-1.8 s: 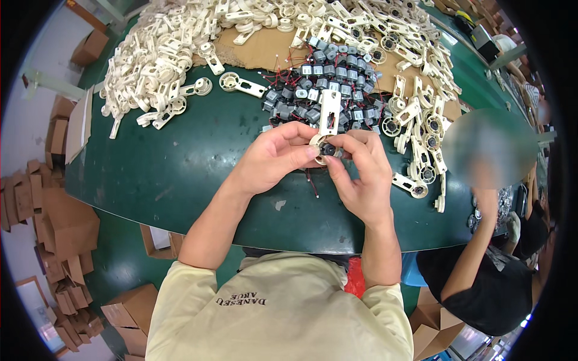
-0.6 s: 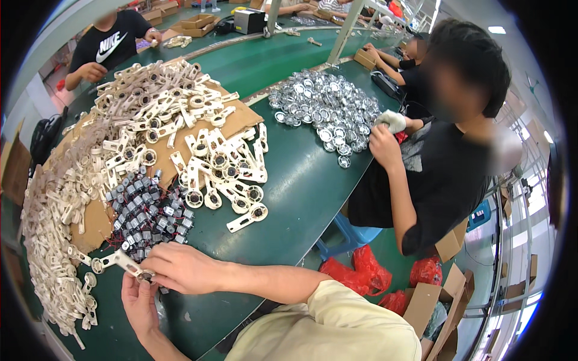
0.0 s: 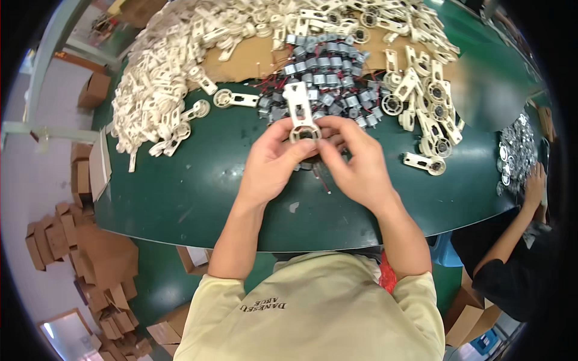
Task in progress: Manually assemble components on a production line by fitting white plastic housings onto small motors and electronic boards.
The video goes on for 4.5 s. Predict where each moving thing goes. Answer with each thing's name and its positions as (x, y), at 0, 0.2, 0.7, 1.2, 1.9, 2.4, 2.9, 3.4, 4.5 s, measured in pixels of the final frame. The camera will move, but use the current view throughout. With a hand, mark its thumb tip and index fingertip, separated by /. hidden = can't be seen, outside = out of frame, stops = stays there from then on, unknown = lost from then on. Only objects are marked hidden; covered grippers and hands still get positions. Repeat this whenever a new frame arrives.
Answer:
white plastic housing: (301, 116) (297, 115) (392, 64) hidden hidden hidden hidden hidden hidden
small motor with wires: (306, 136) (300, 135) (388, 79) hidden hidden hidden hidden hidden hidden
white plastic housing: (237, 98) (237, 98) (237, 98) (203, 89) (226, 101) (255, 118) (269, 112) (285, 105) (301, 111)
small motor with wires: hidden hidden hidden hidden (361, 108) (320, 124) (313, 137) (326, 148) (322, 158)
left hand: (303, 141)/(305, 123) (304, 146)/(302, 119) (199, 117)/(204, 94) (214, 108)/(207, 111) (229, 115)/(228, 104) (257, 119)/(271, 102) (264, 122)/(273, 113) (278, 120)/(289, 103) (297, 136)/(298, 116)
right hand: (320, 144)/(319, 126) (315, 141)/(313, 123) (399, 91)/(405, 84) (350, 116)/(358, 107) (354, 116)/(357, 103) (316, 135)/(314, 117) (310, 146)/(309, 124) (324, 149)/(322, 128) (323, 156)/(310, 143)

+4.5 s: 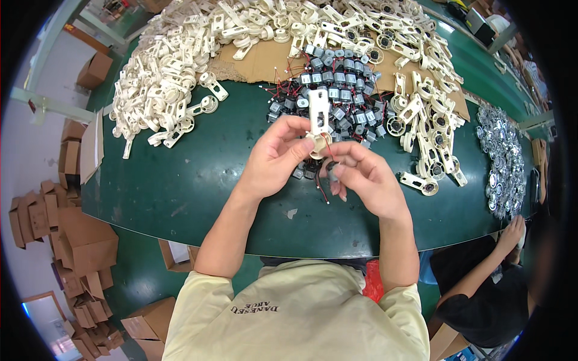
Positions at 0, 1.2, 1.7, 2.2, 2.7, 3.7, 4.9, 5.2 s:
white plastic housing: (319, 122) (309, 114) (319, 122) (333, 128) (329, 125) (318, 128) stops
small motor with wires: (333, 171) (339, 156) (339, 156) (339, 156) (338, 153) (318, 151) (320, 151) (319, 146)
left hand: (312, 146)/(315, 126) (302, 133)/(304, 120) (304, 133)/(312, 128) (319, 147)/(322, 116) (318, 147)/(324, 134) (319, 151)/(324, 133) (316, 153)/(324, 130) (317, 153)/(313, 109)
right hand: (335, 168)/(324, 154) (340, 164)/(337, 147) (336, 168)/(335, 140) (339, 165)/(338, 144) (337, 161)/(343, 142) (334, 158)/(336, 135) (334, 157)/(328, 139) (330, 158)/(335, 131)

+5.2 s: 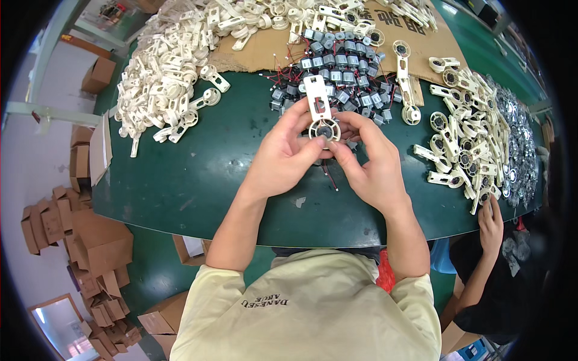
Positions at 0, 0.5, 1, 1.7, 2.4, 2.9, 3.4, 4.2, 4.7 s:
white plastic housing: (321, 110) (457, 108) hidden hidden hidden hidden hidden hidden hidden
white plastic housing: (215, 79) (220, 79) (229, 86) (280, 99) (323, 117) (327, 120) (315, 111) stops
small motor with wires: hidden hidden hidden (394, 113) (345, 175) (352, 168) (348, 148) (351, 159) (347, 154)
left hand: (322, 139)/(316, 95) (211, 78)/(210, 61) (211, 90)/(216, 75) (284, 118)/(292, 95) (320, 139)/(325, 111) (324, 143)/(327, 121) (317, 131)/(316, 120) stops
right hand: (336, 144)/(339, 116) (453, 108)/(462, 103) (407, 115)/(412, 102) (387, 108)/(389, 104) (336, 157)/(329, 167) (343, 151)/(337, 163) (347, 160)/(339, 141) (357, 166)/(341, 155) (351, 161)/(343, 145)

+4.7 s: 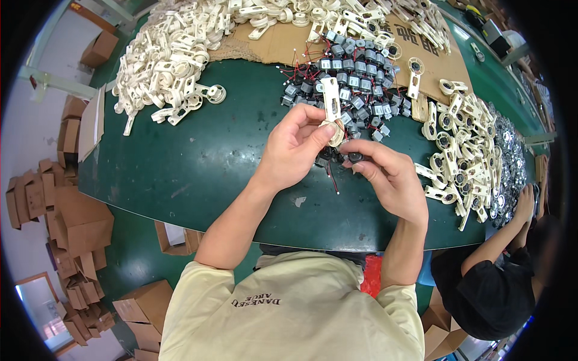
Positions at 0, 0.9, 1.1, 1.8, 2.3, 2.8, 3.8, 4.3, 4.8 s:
white plastic housing: (332, 111) (335, 115) (337, 118) (349, 121) (353, 114) (332, 114) (339, 118) (365, 110) hidden
small motor with wires: (355, 158) (359, 155) (368, 149) (358, 149) (352, 141) (335, 136) (341, 141) (365, 130) hidden
white plastic housing: (209, 92) (209, 92) (209, 92) (209, 92) (209, 92) (209, 92) (209, 92) (209, 92) (227, 94)
left hand: (330, 129)/(327, 120) (329, 127)/(329, 122) (325, 127)/(329, 123) (332, 135)/(339, 116) (335, 138)/(341, 128) (336, 139)/(337, 119) (339, 145)/(343, 127) (295, 121)/(288, 99) (246, 95)/(223, 94)
right hand: (358, 165)/(352, 149) (358, 165)/(353, 145) (365, 159)/(364, 139) (357, 159)/(362, 137) (353, 152)/(358, 132) (355, 151)/(357, 125) (355, 146)/(359, 123) (379, 129)/(381, 114) (378, 133)/(384, 122)

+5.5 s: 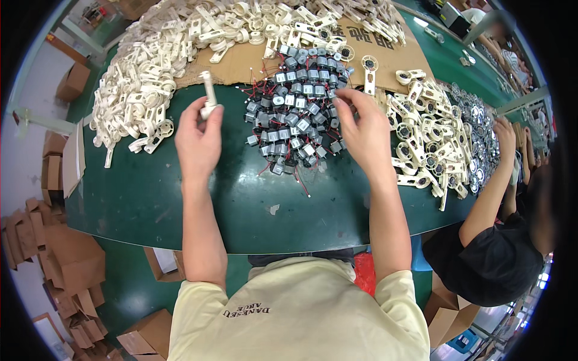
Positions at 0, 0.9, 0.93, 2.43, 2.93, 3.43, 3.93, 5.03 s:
white plastic housing: (209, 95) (266, 103) (264, 103) (295, 120) (292, 118) (282, 121) (278, 123) hidden
small motor with wires: (343, 99) (326, 150) (322, 154) (303, 144) (299, 144) (285, 145) (282, 144) hidden
left hand: (219, 111)/(208, 103) (254, 117)/(272, 106) (255, 117)/(274, 106) (288, 145)/(297, 136) (285, 147)/(293, 133) (287, 146)/(291, 129) (283, 139)/(289, 129) (186, 105)/(156, 101)
right hand: (331, 107)/(339, 99) (327, 157)/(321, 132) (323, 166)/(316, 140) (310, 154)/(299, 138) (304, 153)/(305, 135) (300, 158)/(299, 133) (303, 151)/(300, 131) (372, 105)/(377, 97)

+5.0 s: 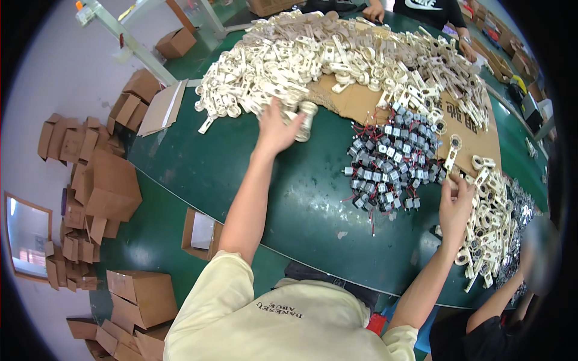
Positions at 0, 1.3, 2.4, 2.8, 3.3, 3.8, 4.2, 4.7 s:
white plastic housing: hidden hidden (342, 143) (341, 121) (348, 139) (371, 143) (370, 154) (375, 161)
small motor with wires: hidden hidden (412, 162) (413, 176) (425, 189) (422, 188) (416, 195) (390, 207)
left hand: (302, 117)/(274, 100) (292, 89)/(285, 85) (329, 156)/(333, 133) (351, 153)/(345, 130) (350, 152)/(348, 136) (374, 173)/(375, 160) (376, 164)/(375, 153) (378, 168)/(384, 168)
right hand: (447, 182)/(453, 177) (425, 187)/(429, 179) (405, 164)/(412, 153) (410, 179)/(414, 168) (425, 189)/(427, 183) (414, 195)/(423, 182) (415, 193)/(414, 184) (383, 211)/(386, 199)

